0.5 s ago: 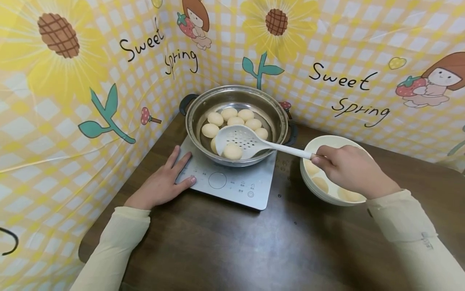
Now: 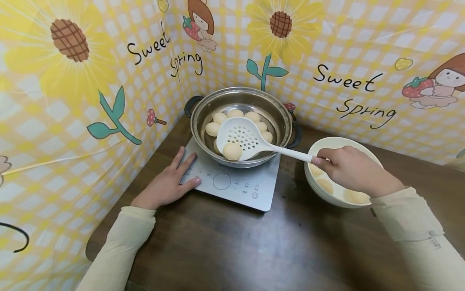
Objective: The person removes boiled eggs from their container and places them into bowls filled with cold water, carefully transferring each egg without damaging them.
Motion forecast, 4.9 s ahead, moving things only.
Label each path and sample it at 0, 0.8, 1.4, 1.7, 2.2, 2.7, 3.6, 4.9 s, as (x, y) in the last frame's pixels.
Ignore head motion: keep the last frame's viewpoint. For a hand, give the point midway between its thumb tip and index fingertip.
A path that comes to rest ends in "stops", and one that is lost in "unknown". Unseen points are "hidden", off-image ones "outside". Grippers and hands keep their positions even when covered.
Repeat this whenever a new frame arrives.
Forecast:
white slotted spoon: (264, 146) (263, 146) (268, 149) (274, 151) (290, 156) (305, 157) (337, 168) (365, 170)
boiled egg: (232, 151) (236, 142) (255, 142) (263, 145) (279, 148) (296, 149) (328, 159) (330, 170)
right hand: (308, 165) (308, 163) (313, 167) (320, 170) (338, 177) (353, 181) (383, 193) (399, 202)

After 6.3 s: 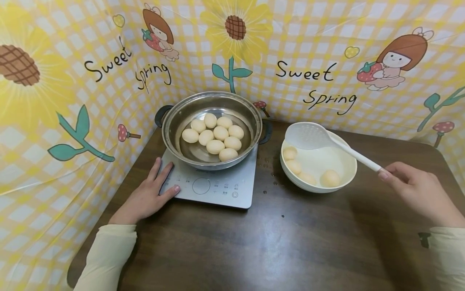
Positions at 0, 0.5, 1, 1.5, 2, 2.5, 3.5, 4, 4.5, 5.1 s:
white slotted spoon: (333, 142) (324, 129) (284, 127) (258, 133) (251, 142) (248, 146) (239, 146) (239, 147) (240, 146) (242, 151)
boiled egg: (228, 154) (228, 154) (228, 154) (228, 154) (228, 154) (215, 157) (202, 154) (201, 154) (200, 143) (217, 144)
right hand: (370, 174) (358, 164) (323, 156) (299, 156) (290, 160) (287, 163) (278, 160) (278, 160) (278, 159) (283, 166)

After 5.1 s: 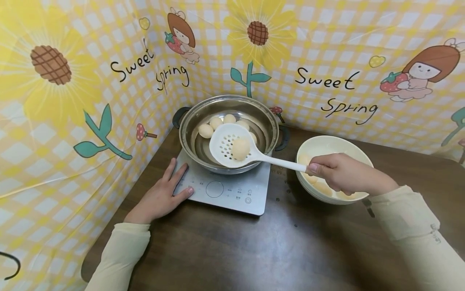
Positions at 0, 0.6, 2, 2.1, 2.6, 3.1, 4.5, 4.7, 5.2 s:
white slotted spoon: (259, 156) (272, 156) (335, 169) (338, 169) (344, 166) (342, 166) (276, 137) (269, 140) (265, 139)
boiled egg: (240, 149) (261, 149) (326, 158) (328, 159) (334, 157) (312, 164) (309, 171) stops
right hand: (301, 173) (315, 178) (371, 202) (371, 202) (372, 202) (370, 202) (318, 166) (306, 163) (302, 163)

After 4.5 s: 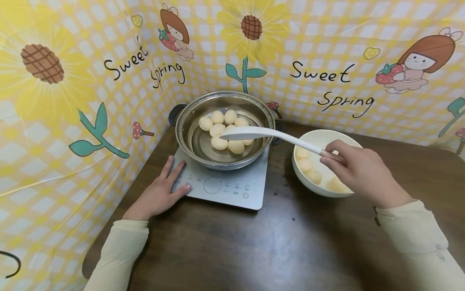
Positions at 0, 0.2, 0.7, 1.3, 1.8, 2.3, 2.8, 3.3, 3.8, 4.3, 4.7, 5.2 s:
white slotted spoon: (272, 133) (264, 135) (260, 135) (260, 142) (254, 147) (252, 147) (250, 146) (249, 147) (249, 146) (260, 148) (279, 149) (292, 153)
boiled egg: (236, 146) (236, 146) (236, 146) (242, 154) (232, 157) (227, 156) (221, 154) (220, 154) (220, 148) (233, 148) (251, 144) (274, 138)
right hand: (314, 160) (302, 157) (298, 158) (296, 160) (293, 164) (291, 161) (288, 159) (289, 158) (291, 162) (305, 165) (323, 169) (335, 174)

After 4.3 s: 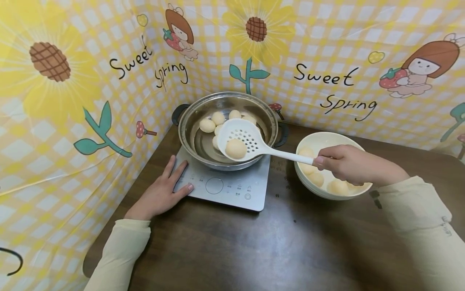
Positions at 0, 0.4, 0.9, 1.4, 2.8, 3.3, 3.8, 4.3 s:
white slotted spoon: (264, 149) (282, 150) (295, 154) (313, 161) (367, 175) (379, 160) (378, 149) (319, 128)
boiled egg: (236, 149) (255, 144) (279, 139) (291, 149) (346, 176) (326, 178) stops
right hand: (308, 166) (326, 170) (339, 176) (358, 181) (414, 207) (422, 199) (417, 192) (359, 164)

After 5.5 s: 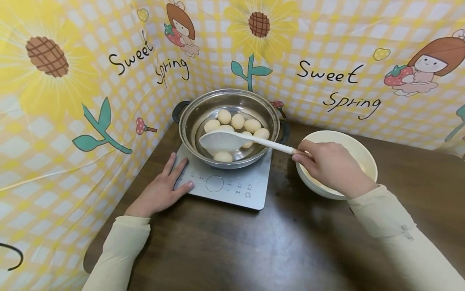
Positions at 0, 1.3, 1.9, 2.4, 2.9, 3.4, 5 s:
white slotted spoon: (247, 139) (252, 145) (263, 148) (298, 151) (330, 162) (362, 166) hidden
boiled egg: (223, 157) (226, 150) (237, 144) (272, 143) (306, 151) (334, 156) (334, 172)
right hand: (287, 158) (295, 161) (308, 164) (347, 170) (382, 187) (404, 196) unknown

